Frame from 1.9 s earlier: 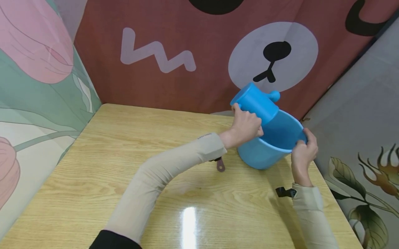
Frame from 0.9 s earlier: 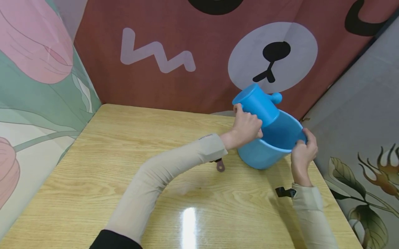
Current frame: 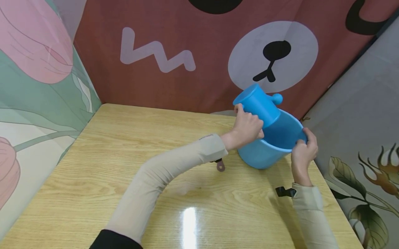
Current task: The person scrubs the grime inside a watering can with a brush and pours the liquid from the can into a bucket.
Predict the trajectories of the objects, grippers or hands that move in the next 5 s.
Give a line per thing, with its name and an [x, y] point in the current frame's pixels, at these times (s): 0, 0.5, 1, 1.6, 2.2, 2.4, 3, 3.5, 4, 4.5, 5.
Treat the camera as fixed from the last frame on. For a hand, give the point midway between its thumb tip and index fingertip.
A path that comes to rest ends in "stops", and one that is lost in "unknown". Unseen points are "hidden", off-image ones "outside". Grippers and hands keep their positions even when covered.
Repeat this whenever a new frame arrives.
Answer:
small blue watering can: [258, 106] [258, 106] [259, 106] [261, 105] [262, 103] [263, 103] [263, 102] [266, 103] [267, 104] [263, 105] [258, 106]

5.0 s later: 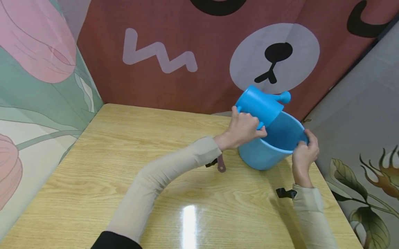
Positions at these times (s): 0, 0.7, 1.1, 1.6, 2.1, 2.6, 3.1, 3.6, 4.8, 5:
small blue watering can: [259, 107] [254, 106] [250, 105] [244, 104] [237, 104] [228, 106] [220, 106] [209, 107] [188, 111] [184, 112]
left hand: [259, 129] [254, 129] [252, 127] [247, 124] [240, 123] [229, 123] [220, 122] [210, 122] [188, 124] [184, 125]

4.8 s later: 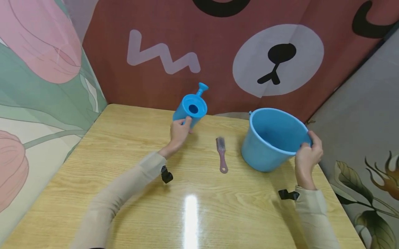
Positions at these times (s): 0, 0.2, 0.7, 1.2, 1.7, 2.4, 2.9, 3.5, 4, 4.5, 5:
small blue watering can: [190, 112] [187, 112] [174, 114] [167, 121] [158, 126] [148, 132] [145, 133] stops
left hand: [190, 125] [187, 125] [175, 126] [164, 133] [153, 137] [143, 141] [139, 142] [137, 142] [138, 143] [137, 140] unknown

